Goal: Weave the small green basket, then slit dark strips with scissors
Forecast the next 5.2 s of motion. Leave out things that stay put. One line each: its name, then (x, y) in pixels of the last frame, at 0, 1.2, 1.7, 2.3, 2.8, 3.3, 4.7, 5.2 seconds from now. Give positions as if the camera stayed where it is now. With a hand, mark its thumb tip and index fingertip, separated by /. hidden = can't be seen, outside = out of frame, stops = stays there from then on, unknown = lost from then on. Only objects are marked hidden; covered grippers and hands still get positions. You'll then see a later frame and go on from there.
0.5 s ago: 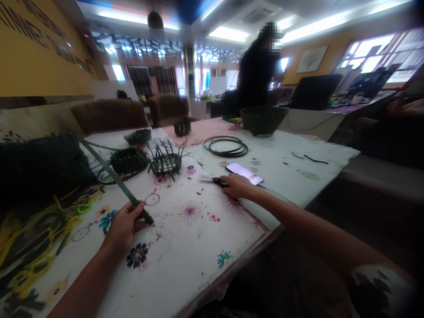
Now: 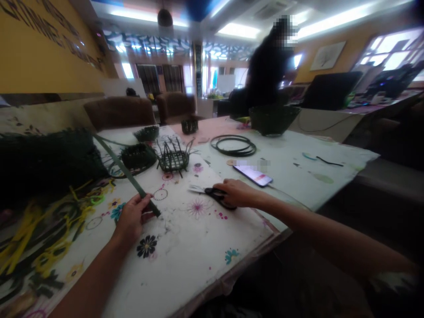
long dark green strip: (131, 178) (103, 181) (103, 183) (104, 183) stops
black-handled scissors: (213, 193) (161, 200) (152, 221) (154, 223) (154, 223) (154, 223) (155, 220) (154, 219)
left hand: (152, 196)/(151, 195) (119, 183)/(115, 186) (122, 183)/(118, 190) (123, 183)/(115, 197) (123, 183)/(114, 198) (122, 182)/(116, 197) (121, 187)/(112, 195) (122, 187)/(113, 195)
right hand: (226, 199)/(214, 191) (161, 207)/(163, 208) (152, 241)/(154, 228) (154, 244)/(154, 228) (155, 245)/(154, 228) (155, 243)/(154, 227) (155, 240)/(154, 226) (155, 242)/(159, 234)

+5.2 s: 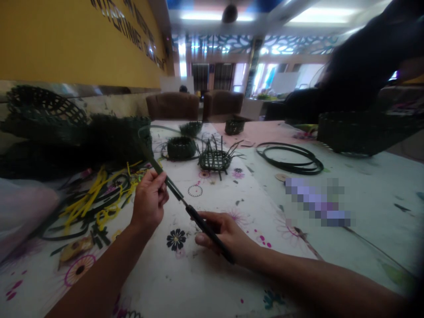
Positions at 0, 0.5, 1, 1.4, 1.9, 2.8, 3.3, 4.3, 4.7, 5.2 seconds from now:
left hand: (169, 174)/(160, 180) (164, 170)/(155, 180) (163, 170)/(155, 178) (161, 168)/(152, 177) (165, 171)/(157, 179) (162, 171)/(155, 179) (164, 173)/(156, 182) (162, 171)/(154, 180) (170, 174)/(161, 184) (167, 173)/(159, 184)
right hand: (193, 245)/(195, 235) (191, 243)/(193, 236) (191, 242)/(189, 231) (192, 244)/(189, 226) (191, 241)/(189, 224) (191, 246)/(190, 232) (191, 243)/(190, 231) (190, 246)/(191, 236) (191, 244)/(192, 227) (190, 243)/(197, 238)

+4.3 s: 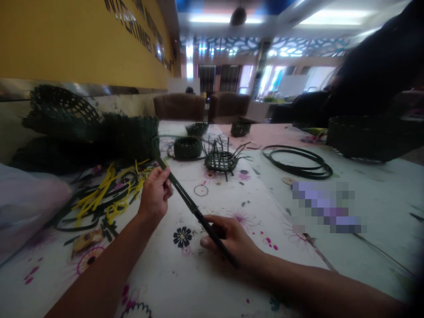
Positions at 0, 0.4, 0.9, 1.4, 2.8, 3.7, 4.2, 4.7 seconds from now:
long dark green strip: (164, 167) (169, 170) (168, 169) (167, 168) (166, 169) (168, 171) (188, 170) (190, 173)
black-handled scissors: (205, 223) (208, 221) (209, 222) (208, 222) (205, 222) (207, 218) (213, 207) (214, 208)
left hand: (172, 169)/(164, 177) (180, 172)/(171, 181) (177, 171)/(169, 181) (176, 171)/(167, 178) (170, 168)/(163, 177) (168, 168)/(164, 175) (196, 181)/(191, 183) (203, 188)/(195, 191)
right hand: (198, 242)/(199, 233) (200, 240)/(200, 224) (199, 240)/(205, 235) (199, 242)/(201, 229) (204, 242)/(198, 226) (206, 239)/(205, 228) (208, 218)/(205, 210) (207, 219)/(205, 212)

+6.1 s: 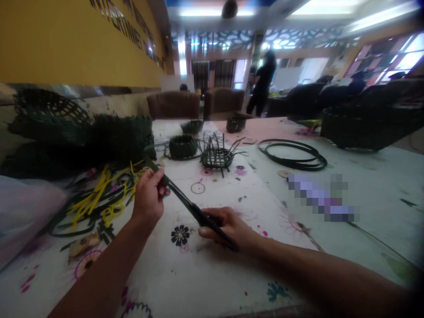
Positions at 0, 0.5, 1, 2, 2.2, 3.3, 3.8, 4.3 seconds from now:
right hand: (198, 233)/(202, 229) (199, 233)/(199, 224) (198, 234)/(194, 214) (198, 233)/(198, 219) (198, 235)/(200, 220) (196, 238)/(208, 234) (198, 241)/(201, 228) (197, 244)/(209, 237)

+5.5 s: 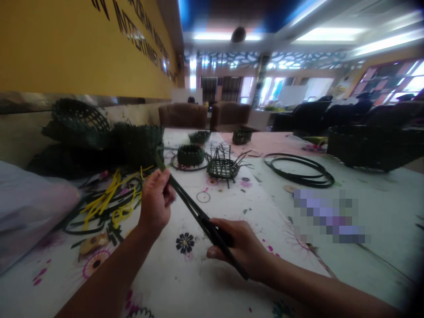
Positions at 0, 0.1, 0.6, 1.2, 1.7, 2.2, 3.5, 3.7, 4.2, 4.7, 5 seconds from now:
left hand: (171, 170)/(162, 184) (172, 170)/(160, 183) (177, 174)/(165, 187) (167, 166)/(155, 180) (169, 171)/(158, 182) (171, 171)/(159, 184) (169, 171)/(160, 187) (165, 169)/(153, 179) (175, 175)/(166, 187) (176, 176)/(166, 187) (172, 172)/(162, 184)
right hand: (205, 254)/(210, 242) (204, 254)/(206, 235) (207, 256)/(207, 232) (205, 256)/(215, 245) (205, 261)/(209, 229) (208, 255)/(215, 239) (208, 258)/(217, 244) (207, 262)/(210, 239) (208, 256)/(208, 231) (207, 251)/(216, 241) (207, 251)/(214, 237)

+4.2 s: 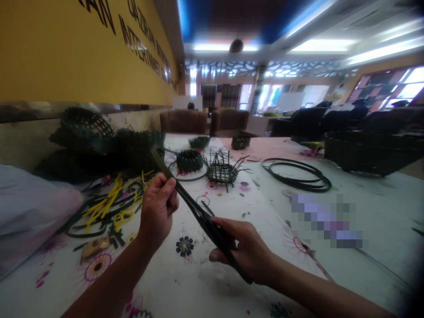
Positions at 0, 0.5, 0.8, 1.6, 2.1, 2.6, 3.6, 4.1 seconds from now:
right hand: (206, 256)/(207, 233) (206, 252)/(215, 243) (206, 252)/(213, 239) (206, 250)/(210, 237) (206, 250)/(214, 241) (205, 249)/(207, 226) (205, 248)/(207, 227) (205, 248)/(206, 232)

